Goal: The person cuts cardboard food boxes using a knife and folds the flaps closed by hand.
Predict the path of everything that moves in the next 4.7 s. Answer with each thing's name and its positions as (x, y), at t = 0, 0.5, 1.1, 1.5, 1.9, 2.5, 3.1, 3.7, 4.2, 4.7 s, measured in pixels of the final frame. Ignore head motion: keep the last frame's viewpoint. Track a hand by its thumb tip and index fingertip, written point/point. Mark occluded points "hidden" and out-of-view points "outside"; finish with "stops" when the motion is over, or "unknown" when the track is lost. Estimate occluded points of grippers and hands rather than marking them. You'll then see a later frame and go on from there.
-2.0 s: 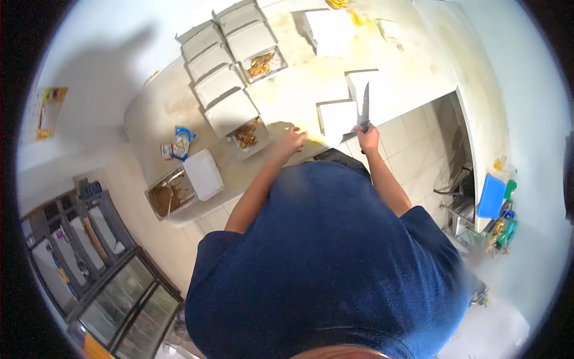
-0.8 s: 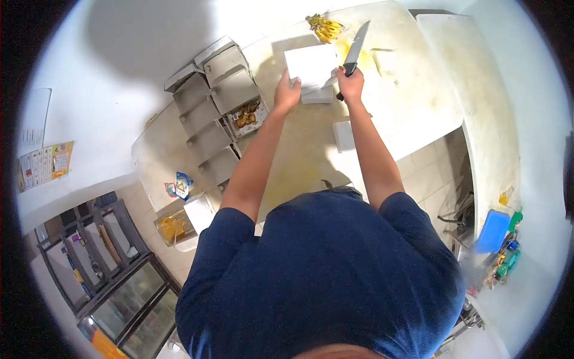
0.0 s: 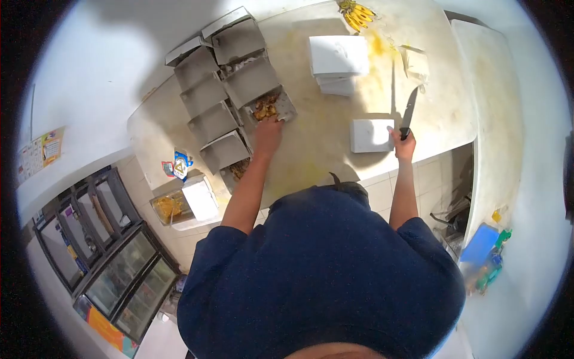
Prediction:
large black-handled knife: (408, 118) (382, 128) (375, 147) (385, 147) (353, 154) (310, 183) (278, 218) (279, 233) (283, 231) (283, 224)
white cardboard food box with hinged lid: (372, 136) (354, 143) (342, 153) (349, 153) (322, 175) (282, 198) (256, 223) (265, 236) (269, 234) (261, 226)
open cardboard box of fried banana pieces: (263, 101) (300, 142) (293, 150) stops
left hand: (278, 126)/(281, 123) (300, 174)/(302, 170) (327, 169)/(320, 155) (330, 177)/(311, 149) (318, 202)/(297, 170) (280, 229)/(252, 204) (246, 252)/(227, 225) (247, 250)/(240, 240) (249, 251)/(243, 239) (264, 254)/(233, 231)
right hand: (390, 130)/(398, 133) (368, 142)/(376, 146) (357, 157)/(364, 157) (368, 156)/(376, 157) (339, 172)/(349, 169) (298, 198)/(308, 196) (269, 228)/(280, 229) (276, 243)/(283, 243) (280, 243)/(286, 239) (275, 231)/(283, 232)

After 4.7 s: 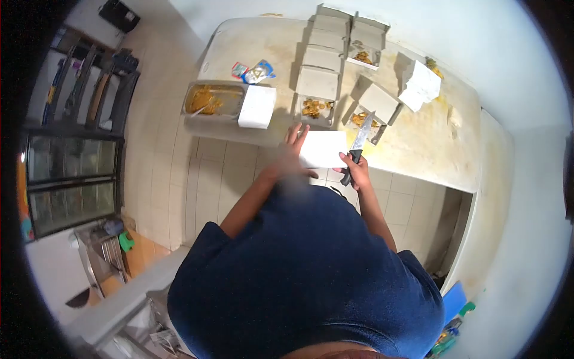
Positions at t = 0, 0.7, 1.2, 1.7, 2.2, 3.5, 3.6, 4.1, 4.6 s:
large black-handled knife: (358, 148) (411, 152) (430, 144) (414, 139) (401, 131) (405, 125) (402, 124) (398, 124) (396, 132)
white cardboard food box with hinged lid: (323, 149) (396, 134) (416, 125) (399, 118) (381, 108) (392, 98) (392, 98) stops
left hand: (317, 172)/(307, 127) (387, 151)/(388, 114) (411, 106)/(412, 113) (387, 90)/(390, 105) (361, 96)/(369, 109) (377, 72)/(383, 76) (377, 71)/(384, 74) (375, 74)/(381, 77) (375, 76)/(382, 79)
right hand: (342, 154)/(349, 160) (392, 150)/(395, 153) (418, 146)/(419, 147) (404, 136)/(401, 135) (386, 131)/(386, 128) (408, 133)/(413, 138) (405, 133)/(409, 137) (403, 134)/(408, 137) (401, 143)/(406, 145)

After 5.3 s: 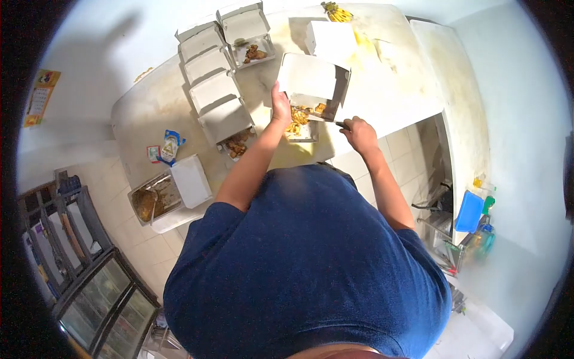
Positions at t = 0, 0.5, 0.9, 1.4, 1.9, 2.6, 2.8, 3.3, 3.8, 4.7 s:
large black-handled knife: (330, 122) (334, 118) (338, 123) (335, 123) (339, 125) (343, 114) (337, 124) (349, 131) (363, 82) (338, 130)
white cardboard food box with hinged lid: (311, 92) (312, 92) (307, 90) (300, 91) (302, 90) (311, 86) (312, 85) (307, 82) (313, 107) (309, 160)
left hand: (275, 81)/(287, 73) (275, 82)/(287, 75) (269, 83)/(280, 77) (265, 90)/(272, 83) (268, 88)/(275, 79) (275, 82)/(283, 74) (276, 81)/(286, 72) (270, 78)/(279, 69) (283, 90)/(297, 101) (285, 157)/(287, 155)
right hand: (342, 131)/(347, 128) (345, 128)/(350, 126) (351, 135)/(355, 132) (347, 140)/(352, 138) (355, 138)/(357, 138) (363, 126)/(361, 127) (359, 133)/(358, 131) (363, 139)/(365, 138) (343, 95)/(350, 102) (329, 158)/(340, 155)

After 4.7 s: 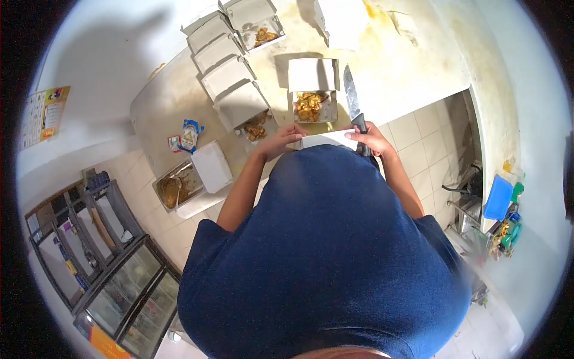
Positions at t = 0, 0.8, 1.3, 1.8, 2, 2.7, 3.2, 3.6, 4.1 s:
large black-handled knife: (354, 108) (348, 125) (348, 143) (365, 138) (367, 131) (385, 121) (379, 124) (380, 116) (409, 86)
white cardboard food box with hinged lid: (326, 140) (324, 154) (322, 170) (333, 165) (338, 160) (356, 149) (351, 153) (349, 147) (363, 115)
left hand: (301, 137)/(304, 136) (307, 163)/(307, 146) (306, 171)/(308, 157) (316, 163)/(318, 150) (322, 156)/(320, 148) (330, 154)/(325, 138) (330, 161)/(323, 142) (334, 157)/(325, 137) (349, 139)/(344, 112)
right hand: (347, 137)/(358, 134) (348, 155)/(354, 149) (346, 175)/(354, 171) (363, 176)/(371, 165) (366, 167)/(374, 158) (381, 153)/(390, 148) (376, 161)/(385, 151) (371, 153)/(379, 145) (391, 100)/(389, 100)

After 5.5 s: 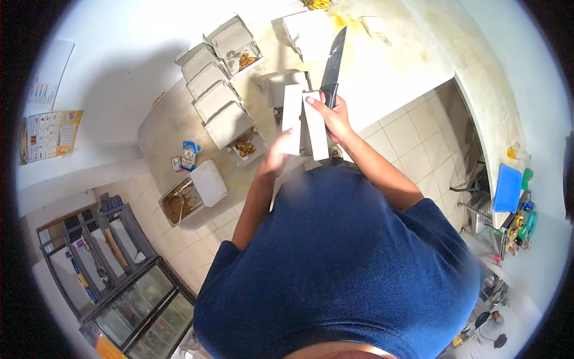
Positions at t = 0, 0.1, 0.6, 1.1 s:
large black-handled knife: (332, 75) (335, 74) (317, 85) (322, 81)
white cardboard food box with hinged lid: (304, 122) (304, 121) (299, 111) (303, 106)
left hand: (290, 131)/(301, 124) (295, 132)/(300, 120) (285, 114)/(302, 111) (296, 112)/(310, 110)
right hand: (310, 99)/(324, 105) (310, 95)/(322, 102) (306, 122)/(308, 115) (313, 112)/(311, 103)

